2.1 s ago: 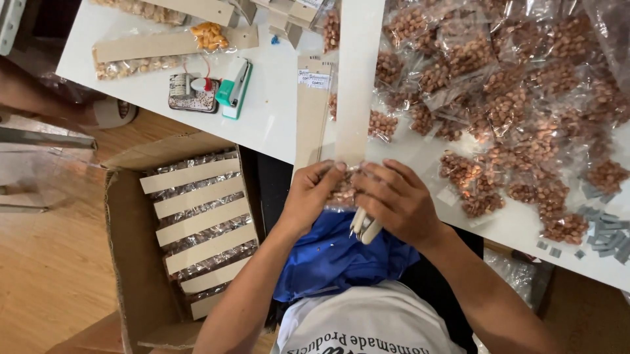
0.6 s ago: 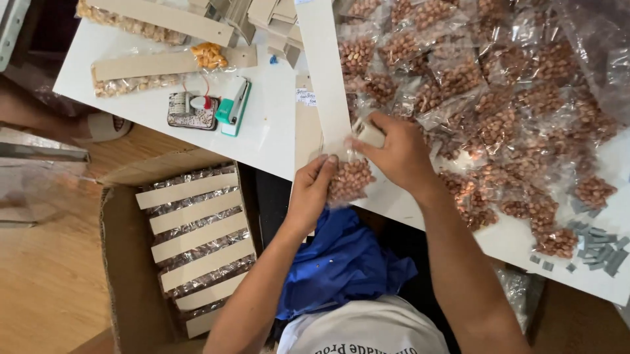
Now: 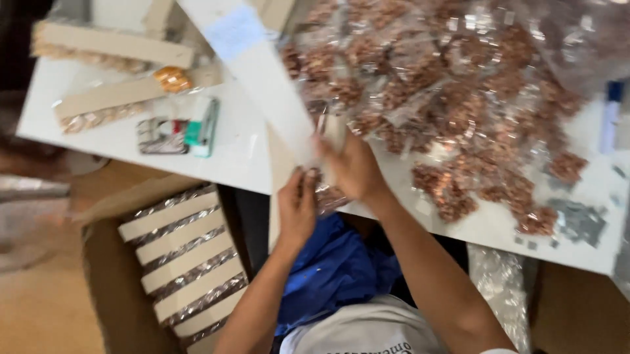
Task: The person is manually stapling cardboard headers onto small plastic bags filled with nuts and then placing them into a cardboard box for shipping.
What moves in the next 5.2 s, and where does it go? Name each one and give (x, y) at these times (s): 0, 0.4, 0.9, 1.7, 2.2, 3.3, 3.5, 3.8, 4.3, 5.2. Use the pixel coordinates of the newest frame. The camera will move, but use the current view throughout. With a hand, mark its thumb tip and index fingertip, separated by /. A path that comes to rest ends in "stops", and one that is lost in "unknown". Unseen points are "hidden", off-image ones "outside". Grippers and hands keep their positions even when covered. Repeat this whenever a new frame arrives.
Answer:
beige stapler: (333, 133) (432, 194) (370, 155) (325, 144) (347, 139) (348, 152) (357, 150) (408, 113) (367, 152) (347, 128)
long labelled cardboard strip: (258, 74) (371, 112) (324, 97) (273, 98) (291, 93) (300, 81) (322, 80) (315, 80) (351, 94) (306, 81)
small bag of nuts: (329, 195) (354, 242) (351, 236) (325, 227) (342, 220) (345, 202) (351, 201) (348, 192) (355, 196) (340, 201)
strip of metal staples: hidden hidden hidden (594, 198) (531, 165) hidden hidden hidden hidden hidden
left hand: (312, 175)/(321, 180) (345, 208)/(355, 217) (334, 210)/(339, 212) (303, 204)/(305, 212) (320, 199)/(325, 202) (323, 182)/(333, 190) (331, 178)/(342, 181) (328, 175)/(341, 170) (347, 185)/(358, 180) (323, 157)/(335, 164)
right hand: (315, 139)/(324, 121) (446, 211)/(426, 181) (587, 217)/(583, 198) (593, 206)/(596, 194) (529, 176)/(539, 162) (375, 131)/(382, 128) (340, 145)/(343, 147) (382, 107)/(380, 100) (378, 119)/(352, 120) (328, 145)/(344, 123)

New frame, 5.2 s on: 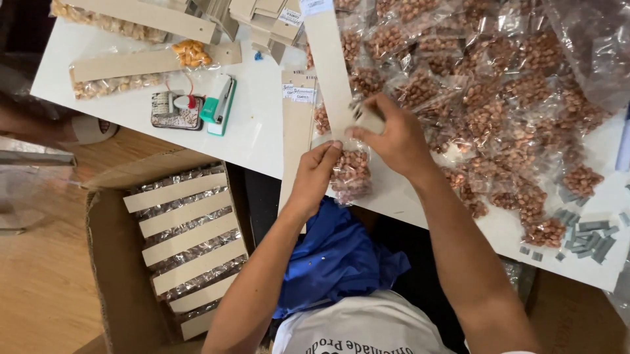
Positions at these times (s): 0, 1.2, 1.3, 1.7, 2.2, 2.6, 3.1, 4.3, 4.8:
beige stapler: (367, 117) (421, 56) (427, 61) (352, 114) (345, 119) (342, 141) (367, 87) (349, 70) (332, 82)
long labelled cardboard strip: (330, 64) (282, 80) (283, 81) (312, 69) (335, 84) (297, 81) (320, 86) (309, 96) (284, 116)
small bag of nuts: (351, 191) (340, 187) (339, 189) (341, 189) (341, 184) (341, 185) (341, 193) (348, 198) (359, 201)
small bag of nuts: (350, 167) (327, 163) (325, 162) (337, 174) (336, 172) (335, 172) hidden (343, 185) (350, 190)
small bag of nuts: hidden hidden hidden (331, 154) (340, 163) (318, 149) (338, 166) (338, 171) (339, 178)
left hand: (340, 144)/(350, 153) (305, 137)/(301, 135) (306, 137)/(302, 133) (307, 129)/(326, 133) (335, 147)/(339, 156) (297, 120)/(312, 121) (323, 135)/(329, 146) (313, 123)/(324, 147) (291, 136)/(296, 139)
right hand: (346, 132)/(364, 112) (415, 76)/(423, 59) (404, 81)/(413, 71) (331, 125)/(345, 115) (348, 62)/(336, 78) (348, 113)/(350, 112) (344, 69)/(348, 77) (316, 79)/(325, 82) (328, 94)/(341, 81)

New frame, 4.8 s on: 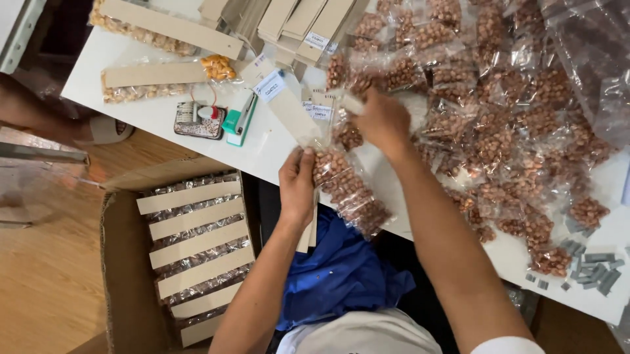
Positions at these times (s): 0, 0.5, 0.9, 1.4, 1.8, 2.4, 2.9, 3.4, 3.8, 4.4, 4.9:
beige stapler: (351, 103) (366, 112) (379, 91) (411, 166) (416, 215) (395, 175) (418, 115) (393, 108) (395, 81) (446, 78) (385, 85)
long labelled cardboard strip: (305, 133) (336, 126) (351, 133) (342, 137) (335, 155) (341, 142) (339, 153) (366, 142) (368, 153) (352, 151) (364, 152)
small bag of nuts: (372, 219) (374, 226) (377, 227) (383, 224) (393, 249) (383, 228) (387, 234) (388, 232) (392, 234) stops
small bag of nuts: (363, 207) (368, 212) (371, 214) (376, 213) (380, 229) (380, 225) (380, 221) (383, 218) stops
small bag of nuts: (353, 196) (361, 199) (366, 202) (368, 201) (370, 211) (371, 209) (372, 207) (379, 204) stops
left hand: (310, 152)/(314, 155) (311, 135)/(340, 138) (343, 146)/(354, 159) (335, 144)/(328, 128) (318, 137)/(316, 129) (329, 141)/(327, 134) (324, 139)/(317, 132) (343, 121)/(362, 119) (358, 134)/(365, 148) (334, 121)/(325, 117) (347, 116)/(359, 134)
right hand: (347, 114)/(359, 103) (348, 119)/(361, 121) (365, 77)/(357, 100) (387, 167)/(390, 170) (398, 238)/(393, 210) (372, 189)/(383, 180) (428, 120)/(429, 108) (373, 120)/(386, 114) (387, 56)/(371, 83) (388, 93)/(405, 91) (365, 95)/(375, 89)

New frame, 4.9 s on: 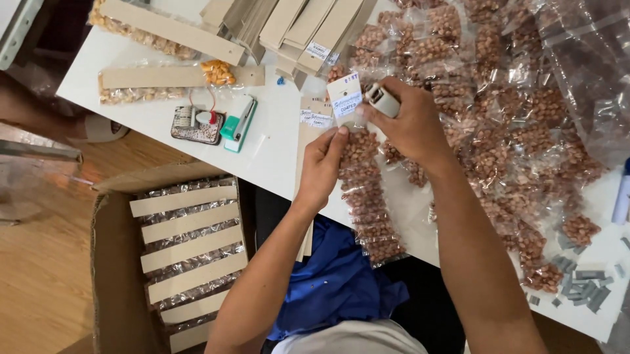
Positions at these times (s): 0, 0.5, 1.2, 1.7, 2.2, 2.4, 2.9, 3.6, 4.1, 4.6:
beige stapler: (383, 100) (403, 125) (398, 198) (396, 200) (504, 109) (481, 106) (425, 120) (480, 126) (395, 190) (405, 168)
long labelled cardboard strip: (360, 165) (375, 172) (86, 329) (207, 326) hidden hidden hidden hidden hidden hidden
long labelled cardboard strip: (309, 148) (309, 148) (309, 148) (309, 148) (309, 148) (309, 148) (307, 180) (265, 158) (349, 91) (346, 85)
small bag of nuts: hidden hidden hidden hidden hidden hidden hidden (512, 110) (358, 215) (359, 201)
left hand: (345, 129)/(356, 147) (364, 169)/(374, 171) (94, 334)/(113, 339) (244, 326)/(242, 302) (227, 280)/(226, 271) (261, 241)/(256, 224) (299, 230)/(285, 205) (258, 221)/(255, 223) (338, 172)/(364, 181) (357, 177)/(361, 174)
right hand: (363, 109)/(373, 103) (419, 92)/(397, 108) (385, 182)/(384, 193) (383, 191)/(383, 199) (481, 108)/(503, 96) (465, 109)/(485, 81) (426, 127)/(426, 112) (468, 118)/(488, 117) (384, 191)/(381, 174) (373, 167)/(384, 152)

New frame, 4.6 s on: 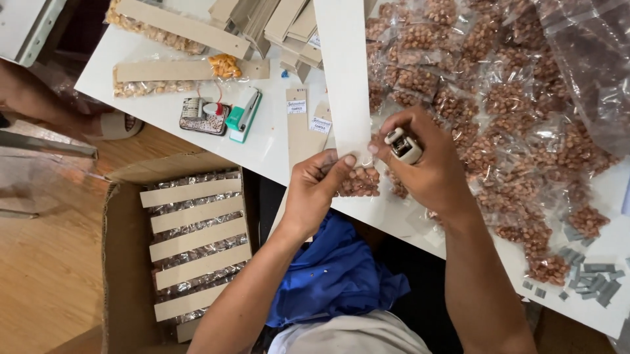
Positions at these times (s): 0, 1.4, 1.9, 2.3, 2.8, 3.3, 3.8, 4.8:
beige stapler: (404, 147) (373, 117) (368, 133) (373, 111) (361, 88) (363, 117) (323, 196) (390, 140)
long labelled cardboard strip: (346, 69) (270, 67) (308, 70) (323, 66) (283, 64) (262, 74) (299, 78) (302, 92)
small bag of nuts: (358, 181) (314, 168) (327, 172) (337, 174) (327, 176) (318, 176) (328, 182) (346, 195)
small bag of nuts: hidden hidden (367, 156) (336, 162) (326, 164) (316, 164) (325, 171) (343, 183)
left hand: (357, 158)/(361, 156) (297, 149)/(304, 143) (309, 149)/(319, 145) (323, 147)/(334, 161) (311, 153)/(317, 154) (294, 144)/(290, 144) (298, 141)/(318, 157) (330, 151)/(327, 148)
right hand: (372, 146)/(382, 131) (365, 130)/(381, 115) (352, 143)/(357, 138) (346, 114)/(352, 118) (349, 98)/(353, 95) (357, 136)/(370, 111) (316, 170)/(318, 170) (400, 131)/(406, 129)

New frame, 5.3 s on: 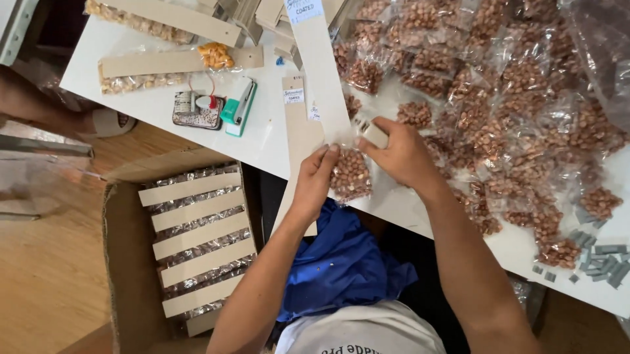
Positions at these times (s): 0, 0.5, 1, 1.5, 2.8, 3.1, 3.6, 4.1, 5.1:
beige stapler: (371, 133) (358, 104) (389, 104) (394, 95) (362, 121) (389, 138) (390, 127) (368, 121) (376, 123)
long labelled cardboard strip: (322, 79) (321, 90) (282, 89) (288, 87) (351, 96) (288, 92) (294, 92) (336, 88) (344, 88)
left hand: (336, 147)/(349, 154) (330, 158)/(339, 167) (313, 144)/(319, 135) (310, 134)/(306, 132) (349, 154)/(354, 162) (309, 134)/(314, 138) (316, 136)/(316, 132) (320, 126)/(342, 138) (343, 133)/(345, 130)
right hand: (354, 139)/(367, 135) (338, 96)/(339, 108) (378, 116)/(390, 96) (379, 110)/(397, 96) (370, 81)/(349, 102) (398, 152)/(398, 138) (394, 142)/(399, 127) (357, 126)/(362, 117) (365, 114)/(369, 118)

